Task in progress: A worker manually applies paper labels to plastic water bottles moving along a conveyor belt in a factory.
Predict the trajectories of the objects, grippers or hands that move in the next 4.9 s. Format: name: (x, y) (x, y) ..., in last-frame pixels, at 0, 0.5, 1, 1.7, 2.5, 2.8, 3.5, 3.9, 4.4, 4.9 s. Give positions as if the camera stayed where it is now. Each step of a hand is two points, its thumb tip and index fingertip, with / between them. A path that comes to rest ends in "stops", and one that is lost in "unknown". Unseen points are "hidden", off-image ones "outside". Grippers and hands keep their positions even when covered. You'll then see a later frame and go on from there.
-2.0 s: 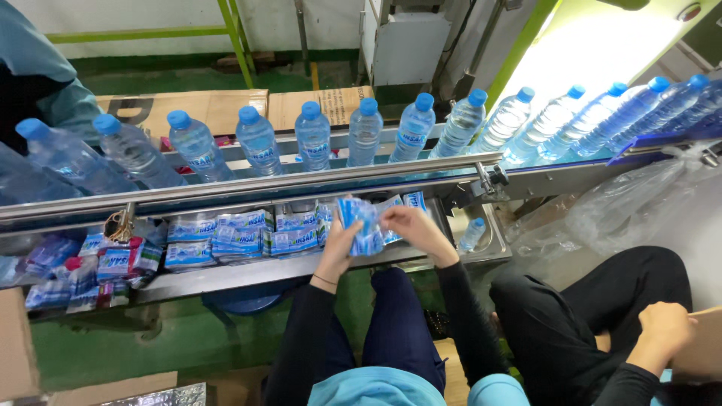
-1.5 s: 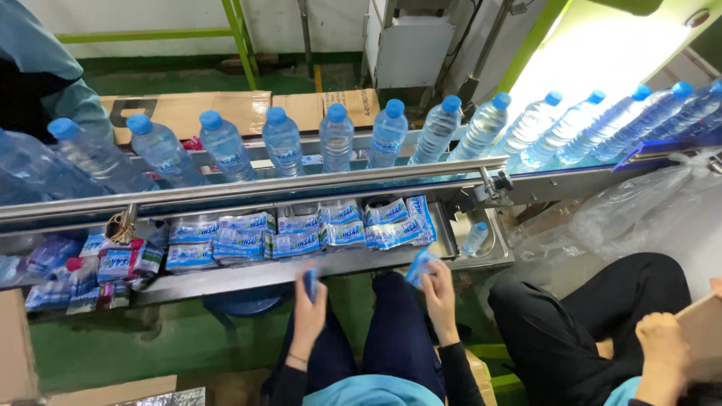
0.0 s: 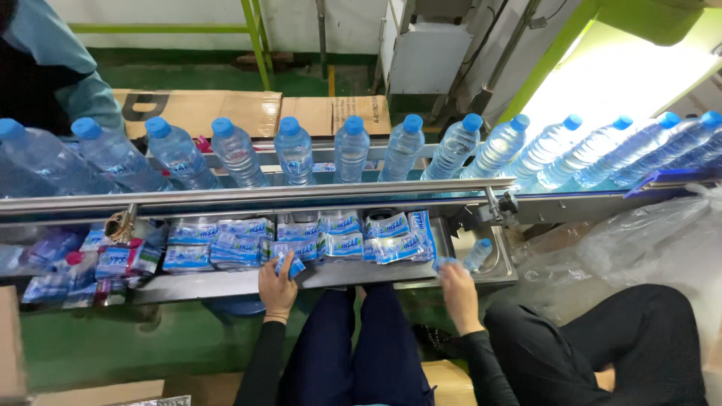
stack of blue bottle labels: (289, 265) (286, 262) (275, 263) (333, 248) (308, 261) (309, 258) (336, 237) (323, 241) (307, 244) (280, 245)
blue bottle label: (447, 266) (354, 126) (205, 176) stops
blue bottle label: hidden hidden hidden (384, 149) (315, 146) (238, 180) stops
blue bottle label: hidden hidden hidden hidden hidden hidden (371, 144) (338, 138) (277, 156) (260, 141)
left hand: (288, 269)/(295, 248) (286, 267)/(291, 245) (288, 268)/(257, 247) (330, 237)/(316, 221) (305, 252)/(284, 247) (309, 256)/(292, 237) (335, 231)/(332, 217) (330, 248)/(321, 226) (312, 250)/(297, 227) (287, 248)/(269, 227)
right hand: (439, 275)/(438, 272) (354, 117)/(364, 122) (313, 171)/(357, 108) (402, 141)/(397, 137) (335, 130)/(335, 118) (298, 156)/(338, 111) (388, 138)/(393, 131) (359, 126)/(362, 124) (318, 129)/(323, 127) (313, 97)/(316, 98)

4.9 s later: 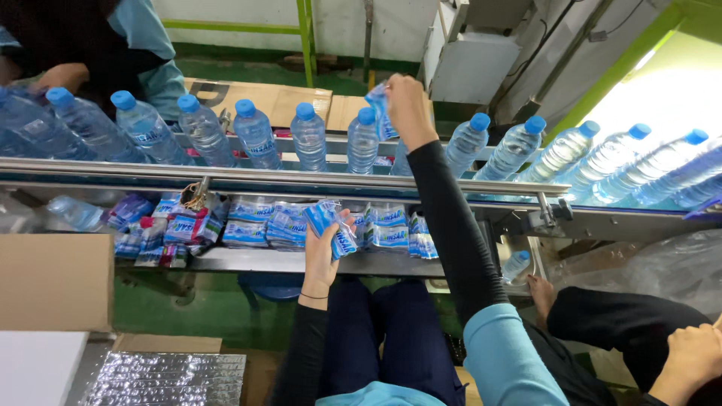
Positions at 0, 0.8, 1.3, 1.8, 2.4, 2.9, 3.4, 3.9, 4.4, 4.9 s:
stack of blue bottle labels: (332, 229) (317, 229) (340, 212) (348, 220) (353, 215) (356, 218) (364, 214) (377, 227) (379, 214) (397, 230)
blue bottle label: (381, 111) (206, 133) (206, 133) (206, 133) (206, 133) (206, 133) (206, 133) (206, 133) hidden hidden
blue bottle label: hidden hidden (347, 195) (356, 148) stops
blue bottle label: hidden hidden hidden hidden (387, 203) (258, 135) stops
blue bottle label: hidden hidden hidden hidden hidden hidden (393, 199) (451, 134) (419, 149) (419, 149)
blue bottle label: hidden hidden hidden hidden hidden hidden hidden hidden (421, 199) (504, 126)
left hand: (339, 232)/(322, 211) (322, 229)/(304, 216) (341, 196)/(340, 192) (353, 219)/(337, 201) (364, 203)/(359, 195) (360, 224)/(344, 209) (380, 206)/(364, 195) (385, 229)/(370, 210) (387, 213)/(372, 200) (399, 228)/(393, 207)
right hand: (383, 90)/(385, 91) (281, 152)/(312, 78) (349, 205)/(335, 193) (322, 147)/(355, 83) (366, 227)/(369, 225) (362, 138)/(394, 94) (386, 224)/(388, 217) (404, 132)/(439, 97) (406, 210)/(409, 203) (463, 125)/(472, 112)

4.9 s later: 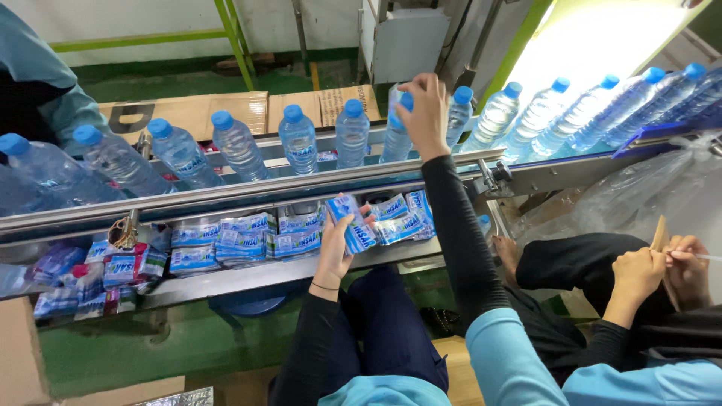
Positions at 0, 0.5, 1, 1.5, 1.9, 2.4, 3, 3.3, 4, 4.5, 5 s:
stack of blue bottle labels: (351, 223) (337, 215) (344, 206) (352, 222) (342, 212) (360, 226) (342, 245) (335, 271) (344, 322) (349, 325) (348, 327)
blue bottle label: (400, 107) (361, 141) stops
blue bottle label: hidden hidden (369, 205) (413, 108) (380, 136) stops
blue bottle label: hidden hidden hidden hidden hidden (400, 149) (410, 134) stops
left hand: (352, 220)/(343, 201) (348, 210)/(344, 205) (360, 207)/(339, 186) (357, 225)/(341, 201) (357, 211)/(343, 201) (363, 216)/(354, 204) (346, 244)/(331, 228) (341, 264)/(331, 249) (360, 312)/(354, 299) (363, 313)/(357, 298) (341, 301)/(361, 304)
right hand: (393, 106)/(398, 92) (356, 193)/(357, 168) (377, 218)/(375, 206) (404, 100)/(409, 85) (373, 179)/(376, 154) (393, 161)/(396, 144) (405, 135)/(450, 89) (389, 239)/(391, 249) (360, 314)/(353, 309) (365, 302)/(362, 298) (372, 310)/(372, 312)

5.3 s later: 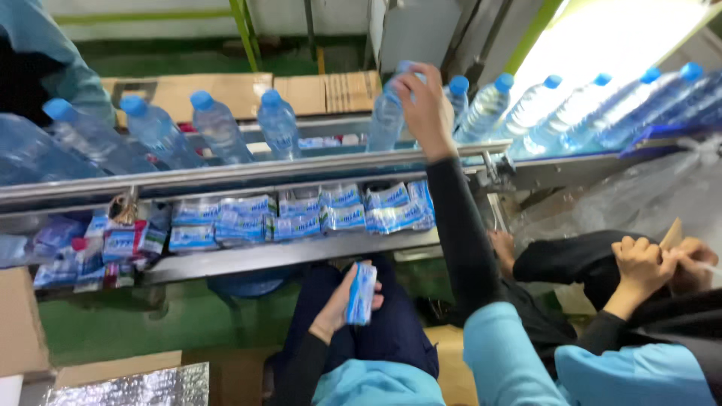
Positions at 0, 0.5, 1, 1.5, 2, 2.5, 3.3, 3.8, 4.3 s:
stack of blue bottle labels: (361, 293) (336, 240) (335, 213) (336, 226) (329, 220) (343, 212) (336, 205) (350, 220) (344, 222)
blue bottle label: (398, 88) (336, 121) stops
blue bottle label: hidden hidden (330, 194) (404, 86) (336, 121) stops
blue bottle label: hidden hidden hidden hidden hidden (354, 163) (365, 120) stops
blue bottle label: hidden hidden hidden hidden hidden hidden (343, 185) (475, 75) (300, 117)
left hand: (358, 269)/(374, 267) (344, 239)/(331, 220) (347, 197)/(330, 182) (338, 218)/(325, 203) (332, 220)/(325, 207) (342, 201)/(337, 191) (345, 193)/(340, 194) (351, 210)/(341, 190) (345, 218)/(336, 197)
right hand: (395, 84)/(392, 88) (347, 133)/(392, 84) (340, 226)/(340, 225) (409, 88)/(407, 82) (353, 131)/(397, 80) (365, 193)/(360, 184) (346, 216)/(352, 192) (483, 74)/(478, 91) (402, 113)/(465, 67)

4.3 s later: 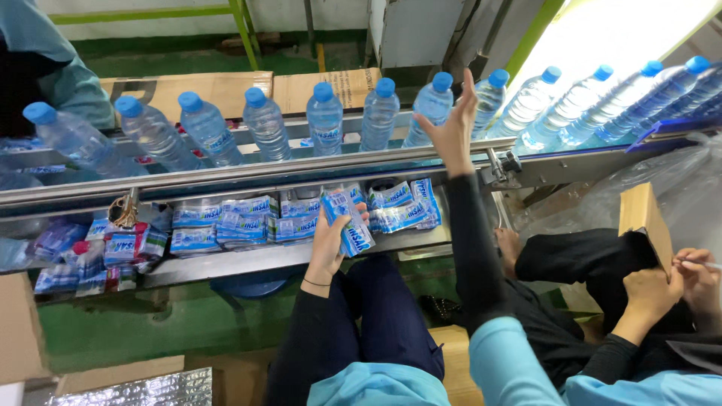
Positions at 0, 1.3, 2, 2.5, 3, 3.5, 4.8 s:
stack of blue bottle labels: (347, 223) (351, 225) (360, 213) (356, 213) (357, 226) (353, 231) (355, 217)
blue bottle label: hidden hidden (386, 208) (394, 194) (473, 76) (425, 98) (212, 125)
left hand: (349, 219)/(339, 198) (353, 223)/(342, 200) (368, 195)/(351, 184) (371, 200)/(351, 183) (357, 221)/(349, 208) (353, 224)/(342, 207) (364, 197)/(337, 195)
right hand: (406, 112)/(471, 66) (433, 103)/(488, 51) (377, 232)/(382, 227) (385, 210)/(387, 203) (447, 70)/(456, 70) (407, 96)/(418, 68) (387, 185)/(382, 184)

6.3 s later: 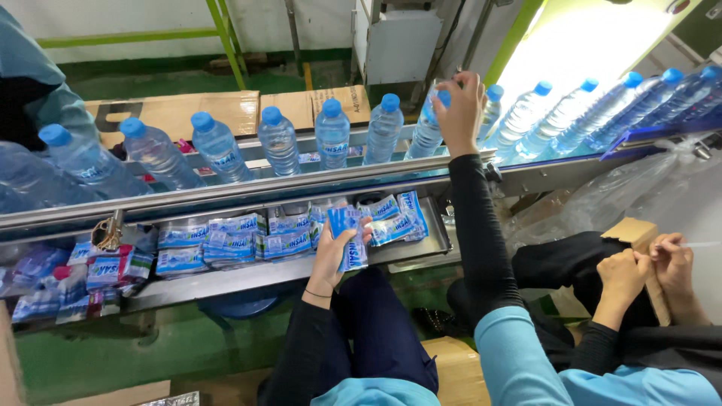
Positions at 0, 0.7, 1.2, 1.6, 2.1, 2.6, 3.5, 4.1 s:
stack of blue bottle labels: (347, 238) (336, 224) (341, 236) (341, 241) (339, 261) (330, 324) (321, 253) (330, 234)
blue bottle label: (435, 106) (382, 136) stops
blue bottle label: hidden (354, 214) (474, 94) (421, 132) stops
blue bottle label: hidden hidden hidden hidden (354, 245) (355, 298) (447, 127) (386, 139)
left hand: (356, 234)/(349, 212) (347, 217)/(332, 202) (343, 228)/(332, 210) (346, 235)/(332, 216) (355, 256)/(344, 237) (340, 305)/(343, 294) (324, 245)/(323, 237) (333, 227)/(327, 211)
right hand: (431, 97)/(437, 91) (366, 224)/(364, 221) (475, 84)/(472, 91) (417, 126)/(473, 78) (359, 253)/(365, 242) (359, 293)/(351, 290) (444, 130)/(435, 124) (366, 137)/(411, 83)

